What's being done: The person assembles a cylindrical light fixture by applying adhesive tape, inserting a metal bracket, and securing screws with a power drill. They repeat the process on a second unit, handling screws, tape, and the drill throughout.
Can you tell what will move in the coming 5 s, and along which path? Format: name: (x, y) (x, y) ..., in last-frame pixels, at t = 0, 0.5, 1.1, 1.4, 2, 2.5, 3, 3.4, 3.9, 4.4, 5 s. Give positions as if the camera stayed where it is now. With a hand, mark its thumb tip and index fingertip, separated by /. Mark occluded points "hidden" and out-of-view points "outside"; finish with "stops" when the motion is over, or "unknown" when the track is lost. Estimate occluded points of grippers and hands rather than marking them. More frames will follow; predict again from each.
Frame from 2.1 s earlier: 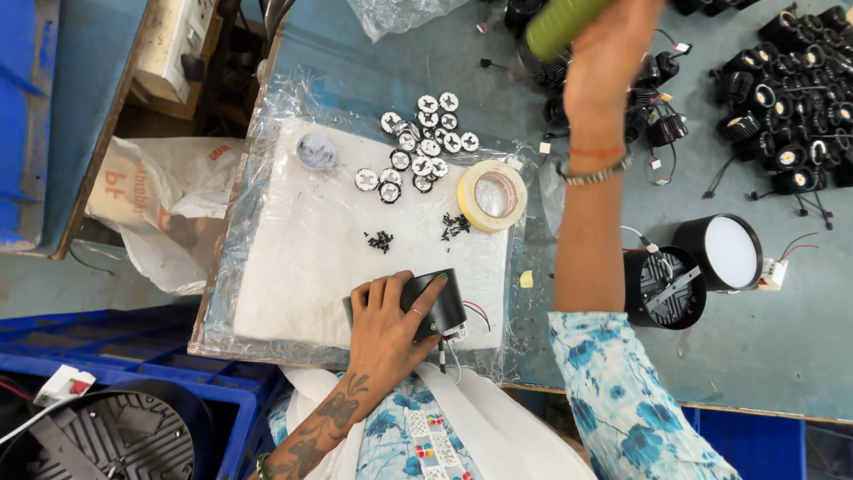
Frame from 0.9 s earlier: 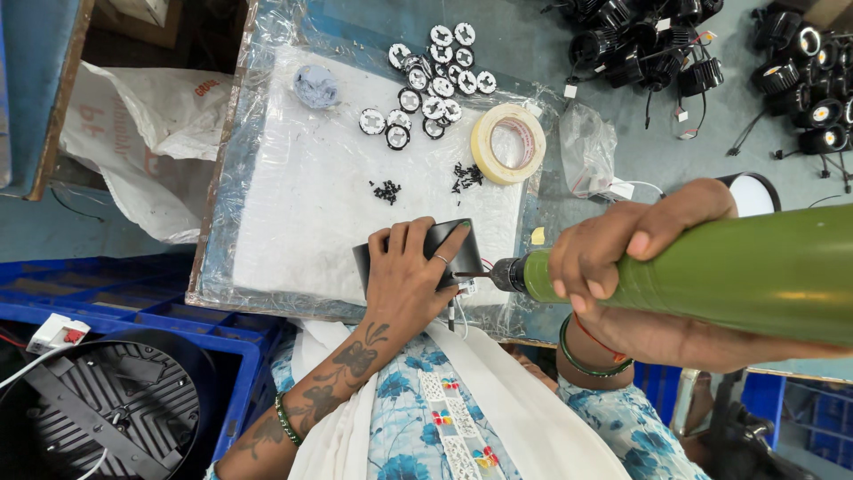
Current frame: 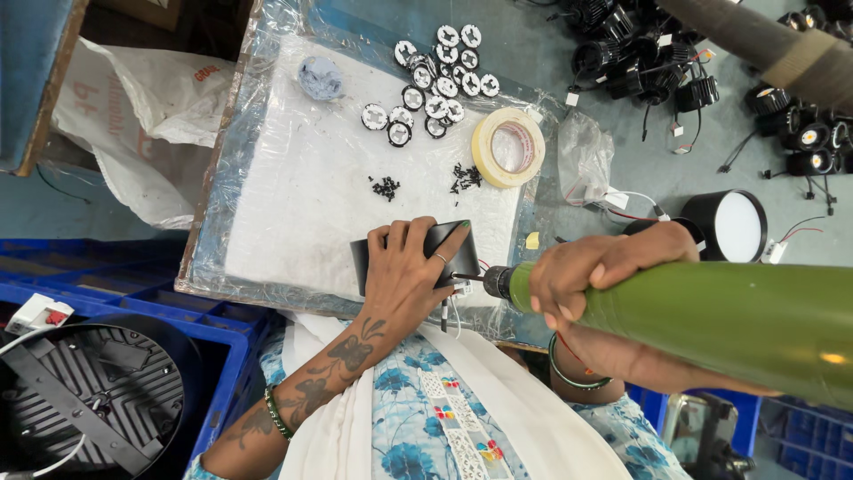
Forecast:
green electric screwdriver: (700, 313) (753, 315) (695, 25) stops
black cylindrical light fixture: (416, 263) (414, 266) (373, 236) (389, 230) (530, 240) (576, 266) (579, 316) outside outside hidden hidden
black cylindrical light housing: (664, 233) (664, 233) (664, 233) (664, 233) (664, 233) (664, 233) (664, 233) (664, 233) (664, 233) (664, 233) (741, 252)
round LED module with ribbed black back: (673, 255) (673, 255) (673, 255) (673, 255) (673, 255) (673, 255) (673, 255) (673, 255) (673, 255) (673, 255) (755, 253)
black U-shaped metal bracket: (680, 256) (680, 256) (680, 256) (680, 256) (680, 256) (680, 256) (680, 256) (680, 256) (680, 256) (680, 256) (761, 253)
left hand: (450, 292)/(466, 228) (441, 301)/(436, 223) (346, 261)/(300, 187) (345, 211)/(332, 170) (435, 155)/(470, 166) (534, 249)/(544, 193) (561, 307)/(593, 238) (491, 314)/(518, 274) (514, 305)/(540, 281) (572, 295)/(597, 297) (456, 223)/(458, 214)
right hand: (788, 379)/(612, 278) outside/(663, 268) (434, 273)/(453, 183) (442, 253)/(448, 198) (522, 316)/(593, 272) (595, 358)/(649, 319) (603, 364)/(607, 339) outside outside outside (653, 267)/(674, 269)

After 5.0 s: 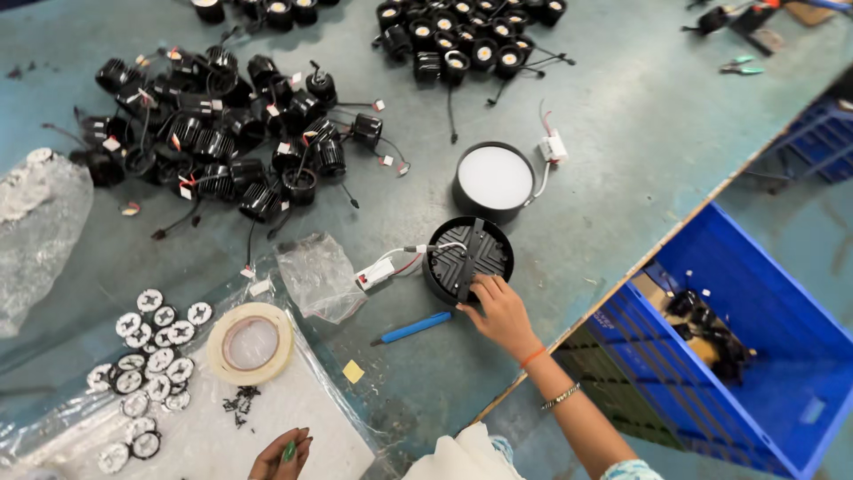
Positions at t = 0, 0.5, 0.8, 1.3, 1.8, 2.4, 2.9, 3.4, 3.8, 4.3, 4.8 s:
black cylindrical light housing: (468, 261) (489, 254) (481, 266) (486, 265) (488, 278) (470, 335) (462, 377) (382, 474) outside outside outside
round LED module with ribbed black back: (469, 260) (490, 253) (482, 265) (488, 267) (492, 289) (472, 342) (430, 398) (373, 474) outside outside outside
black U-shaped metal bracket: (471, 259) (493, 252) (486, 263) (491, 267) (493, 289) (477, 344) hidden hidden hidden hidden hidden
left hand: (295, 434)/(298, 416) (446, 292)/(432, 286) (450, 284)/(440, 276) (452, 284)/(432, 265) (447, 303)/(426, 274) (441, 325)/(418, 314) (431, 383)/(388, 324) outside outside outside outside
right hand: (456, 309)/(473, 292) (468, 303)/(479, 295) (519, 271)/(536, 246) (507, 279)/(510, 246) (512, 296)/(521, 243) (499, 324)/(501, 283) (522, 364)/(509, 319) (467, 475)/outside outside outside outside

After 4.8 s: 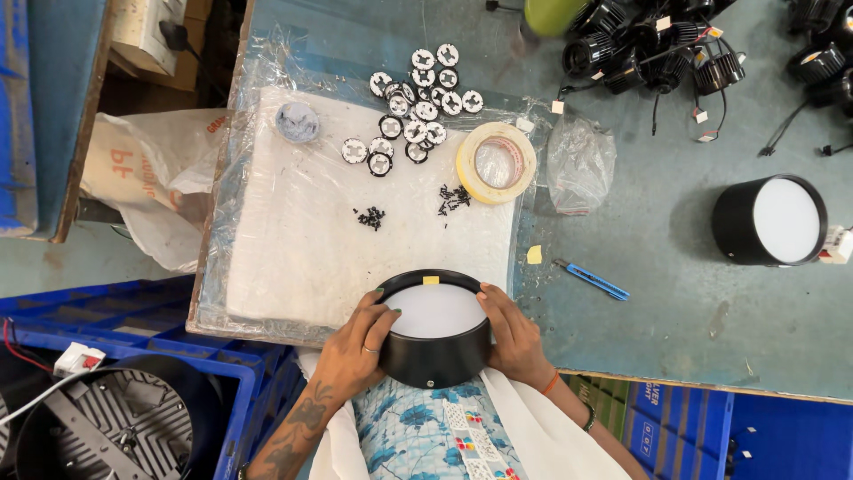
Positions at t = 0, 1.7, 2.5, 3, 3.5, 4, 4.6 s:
green electric screwdriver: (550, 16) (550, 19) (744, 354) (716, 330) (726, 358) (762, 372) (771, 248)
black cylindrical light housing: (432, 328) (434, 282) (441, 289) (437, 288) (434, 290) (429, 293) (419, 287)
left hand: (384, 346)/(395, 309) (452, 320)/(457, 279) (466, 323)/(465, 285) (470, 322)/(466, 285) (471, 328)/(467, 296) (458, 322)/(458, 318) (392, 210)/(390, 204)
right hand: (480, 326)/(484, 291) (644, 0)/outside outside/(673, 291) (779, 414)/(626, 269) (775, 436)/(629, 287) (825, 465)/(661, 290) (763, 332)/(656, 216)

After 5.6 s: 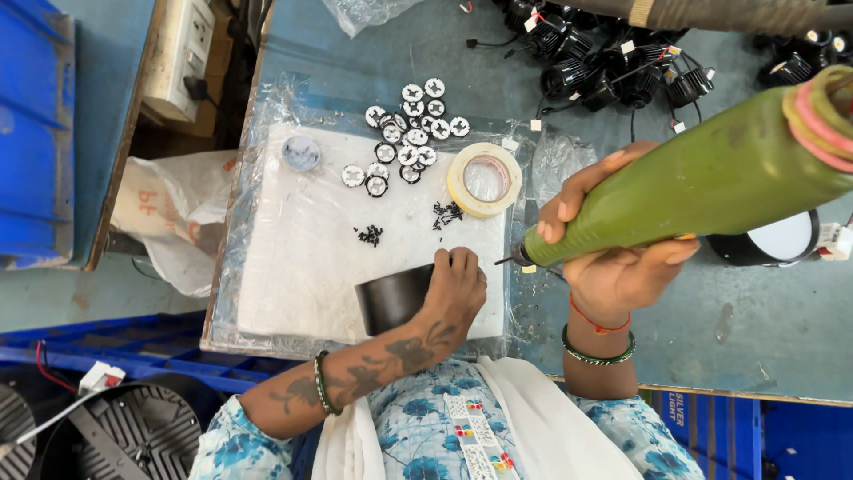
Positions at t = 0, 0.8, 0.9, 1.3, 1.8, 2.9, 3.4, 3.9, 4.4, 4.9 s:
green electric screwdriver: (686, 180) (686, 198) (684, 196) (680, 268) (665, 269) (673, 276) (685, 244) (566, 103) stops
black cylindrical light housing: (411, 297) (378, 322) (386, 321) (417, 312) (415, 315) (414, 324) (416, 324) (419, 310) (410, 315) (407, 320)
left hand: (462, 298)/(469, 269) (411, 331)/(405, 259) (424, 338)/(425, 277) (446, 338)/(435, 271) (455, 341)/(455, 294) (459, 347)/(455, 323) (453, 350)/(448, 332) (437, 314)/(436, 308) (413, 286)/(398, 283) (396, 207)/(388, 205)
right hand: (702, 254)/(618, 173) (709, 279)/(609, 195) (705, 288)/(601, 200) (763, 338)/(606, 244) (737, 335)/(575, 251) (725, 355)/(576, 261) (719, 328)/(586, 230) (518, 245)/(566, 203) (430, 340)/(439, 295) (455, 325)/(446, 291)

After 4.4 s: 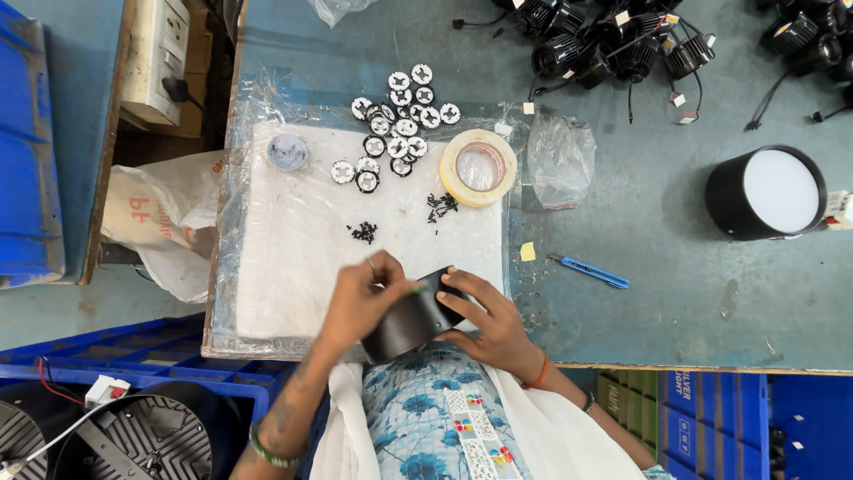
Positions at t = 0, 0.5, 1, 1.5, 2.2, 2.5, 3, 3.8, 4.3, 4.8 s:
black cylindrical light housing: (413, 315) (411, 319) (390, 328) (384, 314) (405, 308) (416, 303) (435, 300) (398, 284) stops
round LED module with ribbed black back: hidden hidden (397, 331) (386, 310) (408, 305) (422, 304) (442, 308) (429, 285) (423, 290) (412, 297)
black U-shaped metal bracket: hidden hidden (398, 336) (372, 305) (388, 289) (413, 286) (441, 295) (462, 248) (461, 270) (460, 310)
left hand: (416, 283)/(400, 281) (393, 203)/(386, 200) (374, 311)/(353, 275) (334, 294)/(336, 272) (361, 279)/(366, 259) (383, 277)/(380, 255) (410, 285)/(401, 254) (432, 319)/(408, 270) (413, 326)/(419, 285) (415, 318)/(416, 280)
right hand: (435, 337)/(441, 293) (459, 321)/(448, 288) (432, 289)/(432, 275) (380, 317)/(391, 304) (383, 286)/(404, 290) (408, 285)/(428, 293) (434, 296)/(452, 305) (462, 262)/(456, 279) (470, 269)/(459, 279) (485, 288)/(478, 273)

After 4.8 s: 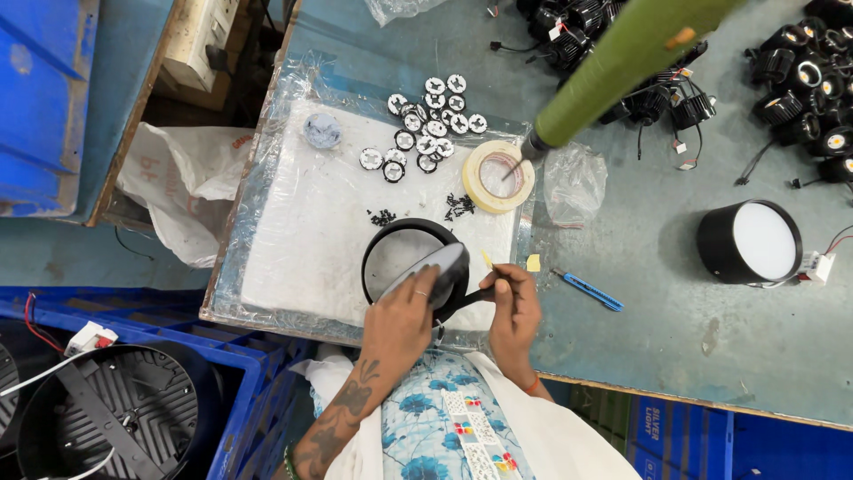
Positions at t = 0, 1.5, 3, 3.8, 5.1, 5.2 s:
black cylindrical light housing: (413, 268) (409, 284) (405, 285) (404, 286) (457, 281) (457, 281)
round LED module with ribbed black back: (426, 280) (417, 284) (403, 285) (403, 286) (465, 276) (465, 276)
black U-shaped metal bracket: (473, 297) (572, 340) (580, 329) stops
roll of yellow tape: (497, 176) (497, 176) (497, 176) (497, 176) (561, 214) (574, 233)
blue utility knife: (589, 291) (589, 291) (589, 291) (589, 291) (677, 244) (680, 247)
left hand: (426, 302)/(433, 264) (384, 269)/(378, 243) (363, 262)/(369, 240) (361, 263)/(367, 241) (558, 227)/(555, 216) (565, 250)/(567, 234)
right hand: (497, 282)/(491, 268) (609, 319)/(630, 314) (387, 320)/(410, 269) (386, 322)/(382, 297) (660, 247)/(667, 231) (664, 252)/(666, 232)

